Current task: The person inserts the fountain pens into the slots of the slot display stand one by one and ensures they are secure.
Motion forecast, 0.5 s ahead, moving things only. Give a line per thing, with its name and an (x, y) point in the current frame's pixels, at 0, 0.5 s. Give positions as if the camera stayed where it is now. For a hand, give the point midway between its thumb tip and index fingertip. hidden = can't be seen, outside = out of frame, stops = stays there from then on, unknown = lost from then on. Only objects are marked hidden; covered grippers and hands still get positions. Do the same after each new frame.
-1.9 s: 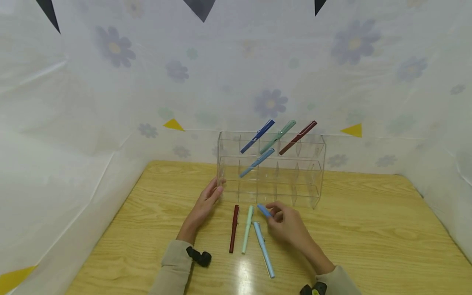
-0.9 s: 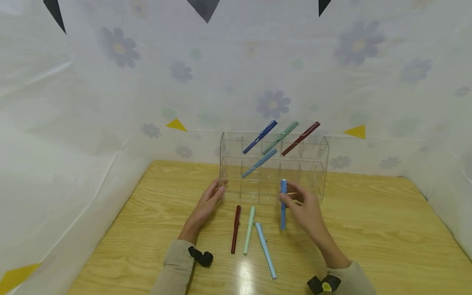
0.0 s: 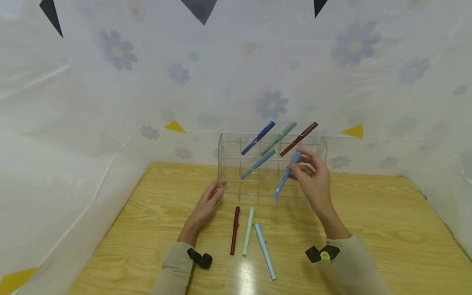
cornflower blue fountain pen: (287, 175) (285, 156)
right hand: (296, 157) (298, 140)

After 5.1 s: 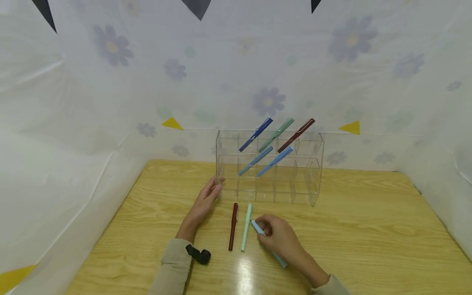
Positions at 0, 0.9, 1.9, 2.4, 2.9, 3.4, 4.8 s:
pale sky blue fountain pen: (268, 242) (272, 231) (284, 210) (295, 196) (301, 182) (305, 166) (296, 159)
right hand: (259, 230) (267, 210) (288, 189) (302, 177) (312, 165) (320, 150) (312, 147)

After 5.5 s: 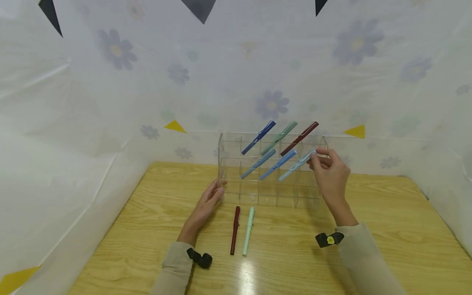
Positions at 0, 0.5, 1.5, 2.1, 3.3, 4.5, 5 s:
pale mint green fountain pen: (249, 231) (249, 231) (249, 231) (249, 231) (253, 230) (264, 206) (263, 199)
right hand: (316, 152) (319, 155) (297, 186) (270, 202) (251, 220) (260, 196) (264, 184)

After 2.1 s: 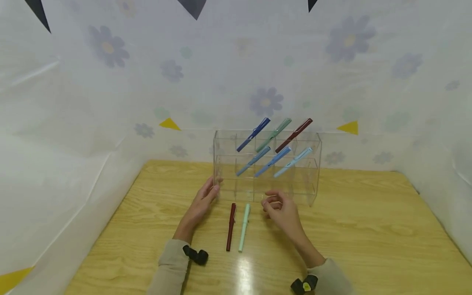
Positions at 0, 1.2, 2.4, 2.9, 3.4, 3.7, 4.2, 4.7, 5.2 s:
pale mint green fountain pen: (244, 227) (248, 227) (259, 202) (258, 196) (256, 183) (257, 175) (256, 175) (252, 180) (251, 184)
right hand: (265, 199) (247, 217) (255, 193) (258, 181) (264, 167) (269, 162) (271, 166) (266, 171) (266, 175)

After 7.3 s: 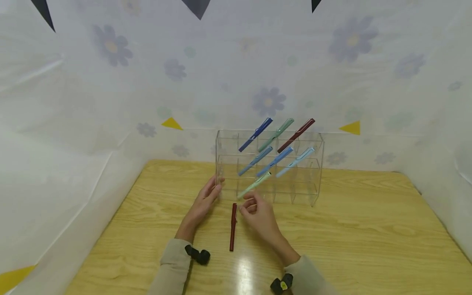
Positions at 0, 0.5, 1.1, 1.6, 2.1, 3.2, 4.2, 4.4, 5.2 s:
dark red fountain pen: (233, 227) (233, 227) (234, 219) (242, 212) (247, 205) (261, 197) (288, 176) (289, 176) (273, 182)
right hand: (243, 203) (232, 214) (234, 216) (238, 208) (241, 200) (262, 181) (300, 164) (303, 164) (289, 172)

